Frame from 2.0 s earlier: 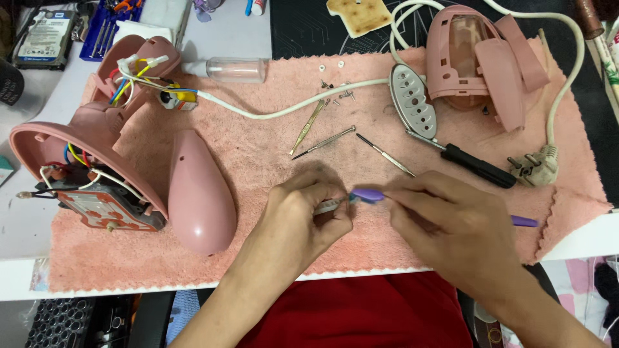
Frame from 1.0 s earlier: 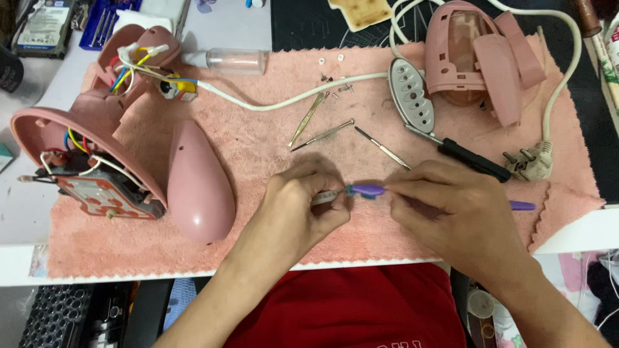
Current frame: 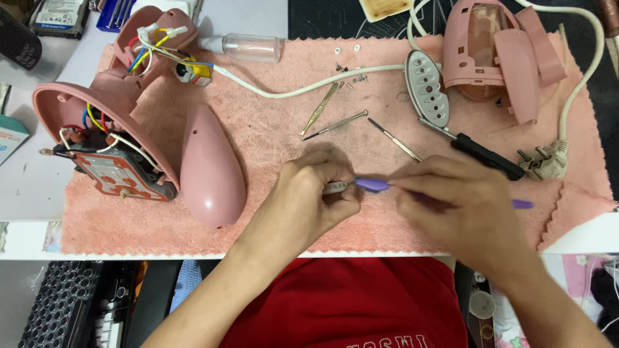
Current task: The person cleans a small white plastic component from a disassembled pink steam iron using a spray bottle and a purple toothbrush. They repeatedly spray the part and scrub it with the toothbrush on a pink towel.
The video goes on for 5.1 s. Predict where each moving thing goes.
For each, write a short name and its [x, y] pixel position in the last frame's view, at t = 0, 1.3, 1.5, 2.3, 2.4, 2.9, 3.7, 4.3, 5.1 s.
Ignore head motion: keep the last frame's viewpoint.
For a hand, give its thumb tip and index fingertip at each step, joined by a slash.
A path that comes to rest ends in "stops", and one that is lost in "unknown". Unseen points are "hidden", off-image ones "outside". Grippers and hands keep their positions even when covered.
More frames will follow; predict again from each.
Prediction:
small white plastic strip: [334, 188] [332, 190] [335, 187] [335, 190] [338, 187] [332, 185] [325, 184] [326, 186] [311, 194]
purple toothbrush: [444, 193] [448, 197] [455, 187] [469, 191] [482, 185] [488, 182] [385, 171] [433, 167] [366, 208]
left hand: [356, 189]/[354, 189] [353, 192]/[353, 189] [357, 191]/[352, 195] [350, 192]/[352, 191] [349, 191]/[349, 194] [340, 192]/[341, 184] [312, 197]/[314, 190] [311, 196]/[307, 197] [294, 205]/[300, 198]
right hand: [393, 185]/[386, 181] [402, 192]/[390, 184] [412, 179]/[404, 170] [406, 184]/[397, 187] [417, 171]/[404, 168] [432, 167]/[431, 159] [378, 177]/[371, 168] [403, 187]/[384, 170] [321, 111]/[322, 112]

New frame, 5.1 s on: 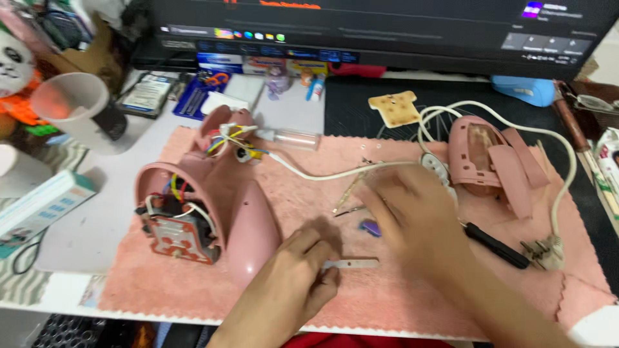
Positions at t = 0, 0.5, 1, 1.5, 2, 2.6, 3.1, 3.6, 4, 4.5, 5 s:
small white plastic strip: [349, 264] [345, 268] [357, 272] [356, 269] [352, 265] [355, 264] [343, 268] [346, 262] [355, 261] [355, 264] [364, 259]
purple toothbrush: [375, 229] [375, 229] [375, 229] [375, 229] [375, 229] [430, 248] [414, 255] [392, 250] [402, 251] [446, 245] [420, 255]
clear spray bottle: [291, 138] [341, 148] [393, 292] [423, 260] [313, 124] [314, 130] stops
left hand: [333, 273]/[339, 267] [334, 275]/[333, 267] [344, 286]/[331, 287] [343, 282]/[332, 281] [341, 278]/[342, 261] [333, 279]/[335, 271] [332, 279]/[342, 262] [338, 277]/[346, 264] [339, 279]/[344, 268] [339, 279]/[347, 265] [355, 273]/[361, 257]
right hand: [359, 195]/[360, 196] [337, 164]/[326, 117] [384, 304]/[363, 261] [401, 271]/[393, 233] [303, 135]/[309, 106] [429, 254]/[424, 239] [416, 267]/[394, 252] [396, 256]/[377, 255] [403, 256]/[385, 256] [434, 257]/[412, 245] [413, 264]/[398, 258]

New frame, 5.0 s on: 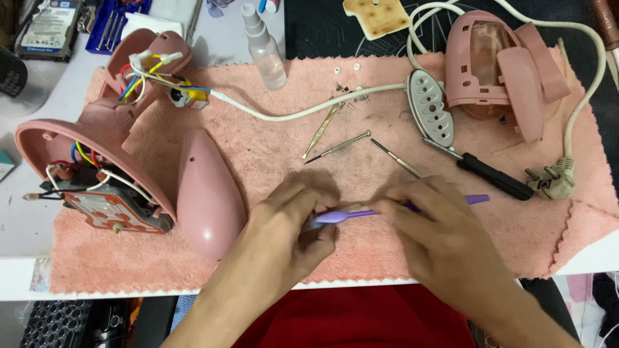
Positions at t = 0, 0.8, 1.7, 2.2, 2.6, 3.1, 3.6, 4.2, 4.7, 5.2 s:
small white plastic strip: [339, 213] [324, 220] [329, 219] [327, 212] [326, 212] [322, 209] stops
purple toothbrush: [401, 208] [420, 202] [436, 208] [438, 195] [415, 186] stops
small silver precision screwdriver: [339, 147] [339, 147] [339, 147] [339, 147] [339, 147] [372, 154] [364, 210] [365, 213] [356, 212] [361, 211]
left hand: [329, 230]/[335, 210] [328, 226]/[323, 221] [326, 231]/[339, 215] [328, 220]/[324, 217] [330, 225]/[330, 209] [323, 216]/[322, 206] [321, 223]/[321, 207] [321, 220]/[325, 207] stops
right hand: [397, 211]/[379, 207] [408, 208]/[388, 193] [424, 224]/[402, 213] [422, 185]/[424, 166] [407, 142]/[400, 130] [369, 161]/[369, 160] [369, 218]/[362, 213] [366, 210]/[350, 206] [364, 201]/[343, 203] [371, 206]/[354, 206]

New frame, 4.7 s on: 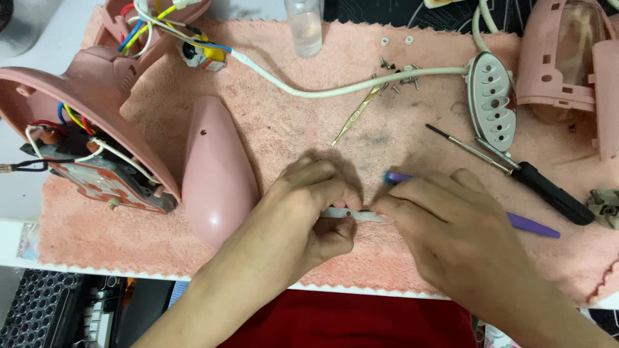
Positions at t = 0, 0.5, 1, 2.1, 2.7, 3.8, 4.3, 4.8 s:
small white plastic strip: [348, 214] [350, 213] [355, 210] [372, 212] [369, 212] [353, 213] [345, 214] [337, 209]
small silver precision screwdriver: [385, 215] [390, 212] [389, 213] [423, 233] [410, 225] [416, 224] [398, 216] [386, 216]
left hand: [346, 224]/[358, 214] [348, 224]/[358, 212] [355, 222]/[363, 213] [391, 219]/[393, 210] [390, 217]/[393, 211] [317, 221]/[319, 203] [319, 216]/[305, 223] [317, 215]/[309, 219]
right hand: [401, 206]/[375, 205] [407, 212]/[386, 210] [419, 211]/[392, 210] [419, 220]/[411, 224] [418, 218]/[404, 221] [409, 220]/[402, 215] [381, 215]/[380, 211] [377, 211]/[372, 218]

